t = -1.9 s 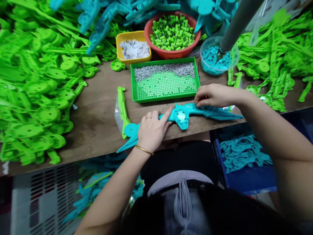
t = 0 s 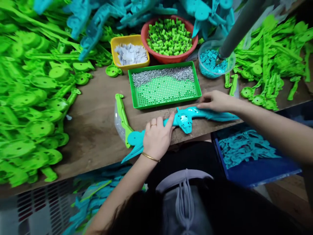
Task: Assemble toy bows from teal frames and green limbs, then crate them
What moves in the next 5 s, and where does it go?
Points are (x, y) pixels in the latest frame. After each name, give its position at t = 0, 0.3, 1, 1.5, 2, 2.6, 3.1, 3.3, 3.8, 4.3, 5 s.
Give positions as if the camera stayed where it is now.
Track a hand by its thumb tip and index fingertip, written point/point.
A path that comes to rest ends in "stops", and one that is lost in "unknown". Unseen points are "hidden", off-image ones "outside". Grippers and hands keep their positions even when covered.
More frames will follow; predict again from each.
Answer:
teal toy bow with green limbs: (184, 119) (183, 120) (187, 127) (188, 124) (194, 119) (194, 119) (195, 120) (195, 119) (181, 122) (181, 123) (177, 127)
green perforated screw tray: (164, 86) (164, 86) (164, 86) (164, 86) (171, 89) (170, 86) (167, 86) stops
dark gray electric screwdriver: (241, 27) (241, 27) (241, 27) (241, 27) (241, 27) (241, 27) (219, 35) (178, 20) (150, 36) (109, 40) (95, 41)
left hand: (173, 127)/(172, 113) (173, 127)/(173, 113) (177, 135)/(177, 121) (179, 131)/(178, 119) (130, 117)/(124, 109) (142, 109)/(135, 108) (127, 103)/(122, 99) (125, 101)/(119, 99) (120, 100)/(118, 99) (123, 101)/(119, 100) (124, 100)/(119, 98)
right hand: (196, 109)/(198, 107) (189, 115)/(186, 106) (191, 127)/(188, 115) (191, 114)/(187, 102) (183, 75)/(182, 79) (147, 88)/(146, 90) (204, 3)/outside outside (120, 57)/(125, 50) (58, 37)/(68, 18) (63, 59)/(71, 39)

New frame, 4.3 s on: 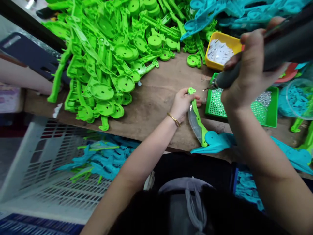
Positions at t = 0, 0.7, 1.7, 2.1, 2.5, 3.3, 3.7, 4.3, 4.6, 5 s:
teal toy bow with green limbs: (231, 142) (223, 142) (232, 136) (230, 134) (232, 134) (257, 139) (256, 140) (231, 131) (228, 130) (255, 135)
dark gray electric screwdriver: (271, 54) (243, 45) (285, 61) (284, 62) (295, 58) (296, 87) (262, 85) (299, 66) (281, 71) (278, 73)
left hand: (196, 96)/(194, 94) (196, 95)/(194, 91) (201, 112)/(192, 94) (204, 121)/(195, 112) (204, 121)/(196, 112) (205, 120)/(196, 112) (208, 120)/(198, 112) (211, 128)/(196, 111) (210, 128)/(195, 114) (211, 128)/(194, 114)
right hand: (257, 38)/(271, 25) (208, 47)/(220, 33) (243, 67)/(245, 66) (244, 68)/(249, 63) (253, 65)/(258, 66) (242, 91)/(259, 70) (208, 97)/(211, 91) (260, 65)/(257, 69) (247, 72)/(245, 75) (242, 73)/(241, 77)

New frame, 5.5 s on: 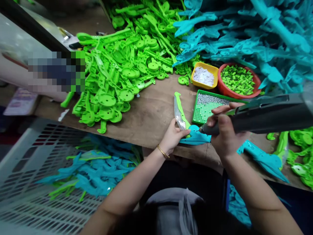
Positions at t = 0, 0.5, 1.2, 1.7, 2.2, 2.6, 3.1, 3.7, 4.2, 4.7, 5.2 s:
teal toy bow with green limbs: (242, 146) (234, 143) (215, 135) (237, 148) (230, 145) (218, 137) (218, 138) (228, 152) (218, 144) (219, 143) (209, 138)
dark gray electric screwdriver: (267, 116) (242, 111) (239, 89) (227, 125) (244, 101) (252, 90) (255, 96) (227, 136) (251, 97) (248, 94) (250, 120)
left hand: (194, 130)/(184, 120) (194, 129)/(184, 119) (191, 129)/(182, 121) (188, 126)/(183, 123) (188, 125)/(184, 122) (185, 139)/(178, 124) (182, 137)/(176, 136) (181, 137)/(173, 135) (171, 138)/(163, 136) (201, 144)/(196, 129) (200, 141)/(194, 130)
right hand: (222, 114)/(232, 105) (200, 120)/(209, 108) (218, 89)/(221, 88) (202, 126)/(213, 113) unknown

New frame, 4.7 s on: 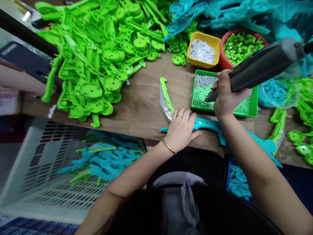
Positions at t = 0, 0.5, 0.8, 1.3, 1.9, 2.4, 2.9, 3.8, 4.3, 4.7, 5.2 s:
teal toy bow with green limbs: (219, 130) (209, 125) (233, 131) (218, 128) (220, 126) (211, 124) (215, 128) (218, 126) stops
dark gray electric screwdriver: (257, 67) (259, 101) (250, 103) (268, 68) (271, 85) (262, 103) (266, 74) (279, 99) (293, 86) (281, 80) (270, 82)
left hand: (200, 132)/(195, 116) (199, 129)/(193, 117) (197, 127)/(192, 118) (202, 127)/(200, 120) (202, 125)/(199, 116) (201, 125)/(200, 116) (212, 137)/(206, 118) (219, 141)/(209, 116) (219, 143)/(209, 117) (204, 107)/(202, 109) (205, 109)/(200, 110)
right hand: (224, 72)/(228, 72) (215, 108)/(222, 97) (197, 113)/(203, 100) (234, 72)/(235, 71) (245, 83)/(257, 73) (212, 108)/(223, 98) (232, 77)/(235, 75) (238, 104)/(246, 98) (258, 82)/(263, 76) (243, 80)/(243, 81) (235, 85)/(237, 84)

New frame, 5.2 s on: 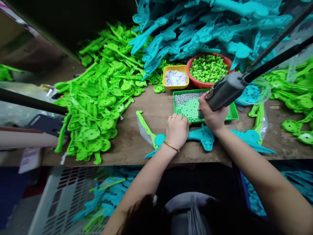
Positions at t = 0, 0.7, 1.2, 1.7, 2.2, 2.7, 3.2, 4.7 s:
teal toy bow with green limbs: (206, 137) (208, 137) (208, 137) (207, 137) (194, 138) (191, 135) (189, 137) (189, 137)
dark gray electric screwdriver: (225, 91) (225, 94) (274, 142) (262, 130) (248, 85) (246, 110) (249, 102) (244, 116)
left hand: (189, 123)/(186, 125) (218, 157)/(203, 132) (214, 151)/(203, 131) (212, 150)/(202, 131) (206, 147)/(195, 130) (202, 138)/(199, 128) (201, 139)/(197, 126) (202, 139)/(195, 127)
right hand: (199, 100)/(202, 99) (201, 100)/(204, 98) (233, 142)/(248, 128) (229, 129)/(236, 116) (215, 94)/(217, 92) (219, 115)/(228, 103) (211, 112)/(218, 102) (206, 126)/(213, 110)

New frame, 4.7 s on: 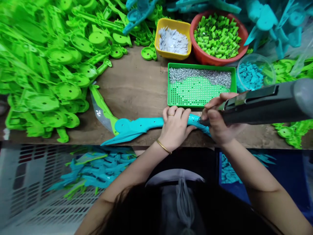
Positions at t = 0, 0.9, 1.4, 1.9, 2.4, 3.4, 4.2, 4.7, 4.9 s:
dark gray electric screwdriver: (262, 106) (274, 72) (292, 114) (305, 86) (279, 71) (312, 113) (293, 70) outside outside
left hand: (194, 126)/(189, 112) (212, 137)/(208, 120) (207, 133)/(199, 116) (207, 131)/(201, 117) (232, 138)/(226, 147) (228, 132)/(229, 142) (231, 132)/(227, 146) (229, 131)/(227, 147) (228, 132)/(226, 148)
right hand: (208, 113)/(220, 93) (232, 75)/(235, 73) (234, 120)/(254, 104) (255, 88)/(271, 73) (239, 77)/(246, 67) (247, 118)/(252, 106) (247, 77)/(256, 70) (302, 151)/outside (289, 150)/outside

